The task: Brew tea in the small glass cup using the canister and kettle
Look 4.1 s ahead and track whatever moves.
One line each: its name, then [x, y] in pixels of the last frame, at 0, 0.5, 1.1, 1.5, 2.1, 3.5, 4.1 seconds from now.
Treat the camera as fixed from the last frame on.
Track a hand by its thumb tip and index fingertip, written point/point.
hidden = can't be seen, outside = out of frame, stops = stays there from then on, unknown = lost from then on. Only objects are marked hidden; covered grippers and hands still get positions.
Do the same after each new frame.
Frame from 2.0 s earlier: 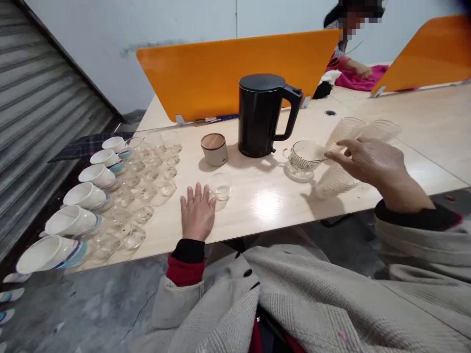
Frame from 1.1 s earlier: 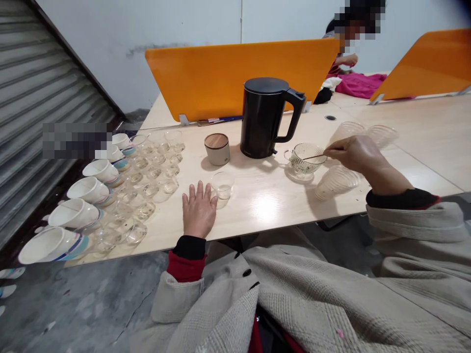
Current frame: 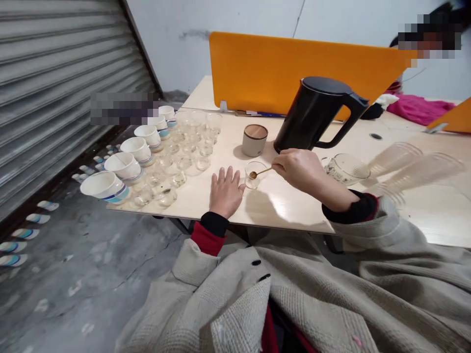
long gold spoon: [262, 172] [263, 175] [271, 167] [375, 151] [366, 178] stops
right hand: [277, 163]/[279, 172] [276, 164]/[279, 174] [292, 159]/[288, 165] [407, 159]/[403, 155] [371, 171]/[385, 157] [265, 189]/[268, 175] [265, 189]/[269, 175]

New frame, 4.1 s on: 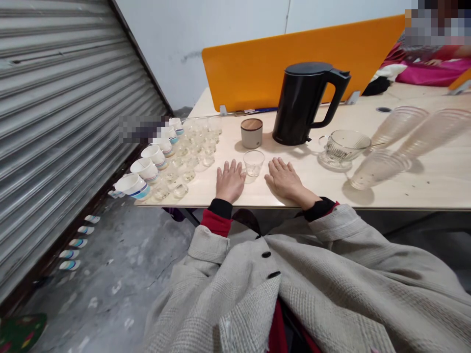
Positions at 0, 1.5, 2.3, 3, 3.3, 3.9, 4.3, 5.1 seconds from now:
clear plastic cup: [253, 164] [253, 164] [213, 174] [206, 169] stops
beige ceramic tea canister: [252, 136] [252, 136] [252, 136] [252, 136] [250, 138] [256, 149] [255, 150] [256, 145]
round wooden lid: [252, 125] [252, 125] [252, 125] [252, 125] [251, 126] [256, 136] stops
left hand: [244, 172]/[240, 163] [246, 179]/[241, 168] [254, 201]/[249, 189] [254, 201]/[251, 188] [253, 200]/[250, 188] [252, 197]/[249, 187] [253, 186]/[249, 178] [256, 187]/[252, 177]
right hand: [267, 176]/[270, 163] [262, 174]/[268, 157] [208, 174]/[217, 165] [229, 150]/[235, 137] [245, 132]/[255, 113] [249, 144]/[254, 132] [248, 145]/[254, 132] [390, 165]/[391, 164]

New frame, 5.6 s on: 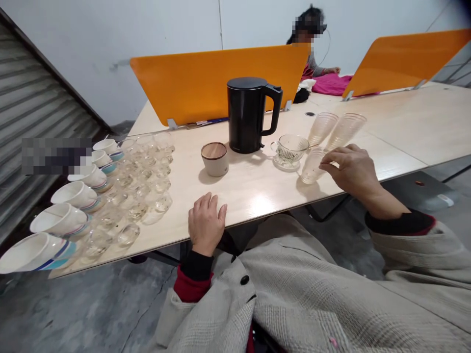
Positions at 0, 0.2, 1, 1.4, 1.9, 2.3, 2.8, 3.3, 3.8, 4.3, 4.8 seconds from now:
clear plastic cup: hidden [316, 165] [315, 166] [323, 158] [223, 183] [218, 183] [217, 182] [215, 174] stops
beige ceramic tea canister: [215, 163] [215, 163] [215, 163] [215, 163] [215, 163] [215, 163] [215, 163] [215, 163] [213, 158] [218, 143] [223, 202]
round wooden lid: [213, 150] [213, 150] [213, 150] [213, 150] [213, 150] [213, 150] [213, 150] [213, 150] [210, 147] [223, 126] [223, 191]
left hand: [223, 205]/[218, 197] [223, 205]/[218, 197] [223, 205]/[218, 197] [223, 206]/[219, 197] [219, 207]/[214, 197] [220, 207]/[216, 198] [220, 207]/[216, 199] [221, 208]/[216, 199] [221, 207]/[216, 199] [220, 207]/[214, 196] [239, 217]/[213, 188]
right hand: [322, 163]/[322, 166] [322, 163]/[325, 166] [320, 165]/[318, 171] [333, 154]/[336, 159] [226, 183]/[228, 190] [219, 185]/[221, 189] [219, 182]/[220, 186] [219, 172]/[215, 166] [199, 159]/[207, 147] [211, 138]/[215, 111] [214, 205]/[210, 179]

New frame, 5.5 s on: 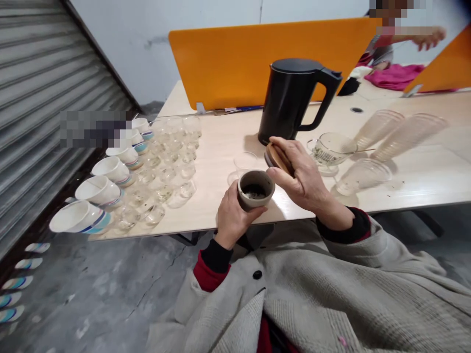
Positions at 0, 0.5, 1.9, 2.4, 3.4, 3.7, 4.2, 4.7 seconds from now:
long gold spoon: [355, 152] [355, 152] [276, 187] [272, 190] [266, 181] [264, 189] [263, 190] [271, 170]
round wooden lid: [278, 160] [293, 183] [296, 186] stops
right hand: [267, 168]/[267, 139] [285, 188]/[292, 166] [288, 184]/[283, 187] [275, 184]/[274, 191] [278, 172]/[275, 178] [270, 182]/[268, 189] [272, 183]/[269, 191] [295, 156]/[295, 159]

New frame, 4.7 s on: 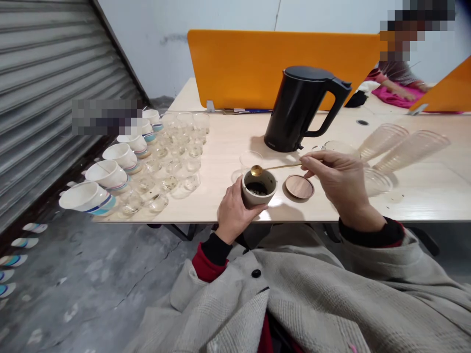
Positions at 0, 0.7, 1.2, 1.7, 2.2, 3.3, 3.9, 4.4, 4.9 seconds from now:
long gold spoon: [278, 167] [286, 146] [351, 152] [344, 160] [358, 164] stops
round wooden lid: [298, 187] [298, 187] [298, 187] [298, 187] [298, 187] [263, 184] [270, 177] [262, 186] [257, 184]
right hand: [301, 158]/[300, 161] [313, 140]/[306, 144] [368, 141]/[365, 145] [353, 152]/[351, 153] [355, 158]/[359, 146] [258, 194]/[254, 165] [261, 187]/[261, 159] [252, 197]/[250, 170] [250, 196]/[246, 174]

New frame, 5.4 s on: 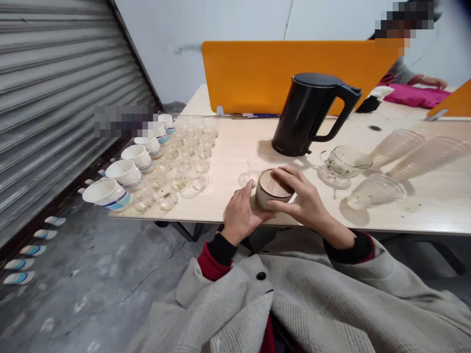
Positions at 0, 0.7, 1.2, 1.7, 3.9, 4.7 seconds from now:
beige ceramic tea canister: [269, 194] [256, 140] [252, 143] stops
round wooden lid: [275, 183] [258, 127] [254, 131] stops
black electric kettle: [305, 115] [305, 115] [305, 115] [305, 115] [347, 164] [335, 201]
left hand: [273, 212]/[255, 180] [277, 214]/[261, 186] [275, 213]/[261, 186] [252, 188]/[245, 167] [266, 197]/[258, 180] [323, 224]/[302, 191]
right hand: [267, 201]/[270, 169] [251, 137]/[254, 123] [253, 139]/[257, 123] [275, 163]/[268, 154] [421, 148]/[438, 160] [391, 124]/[390, 145]

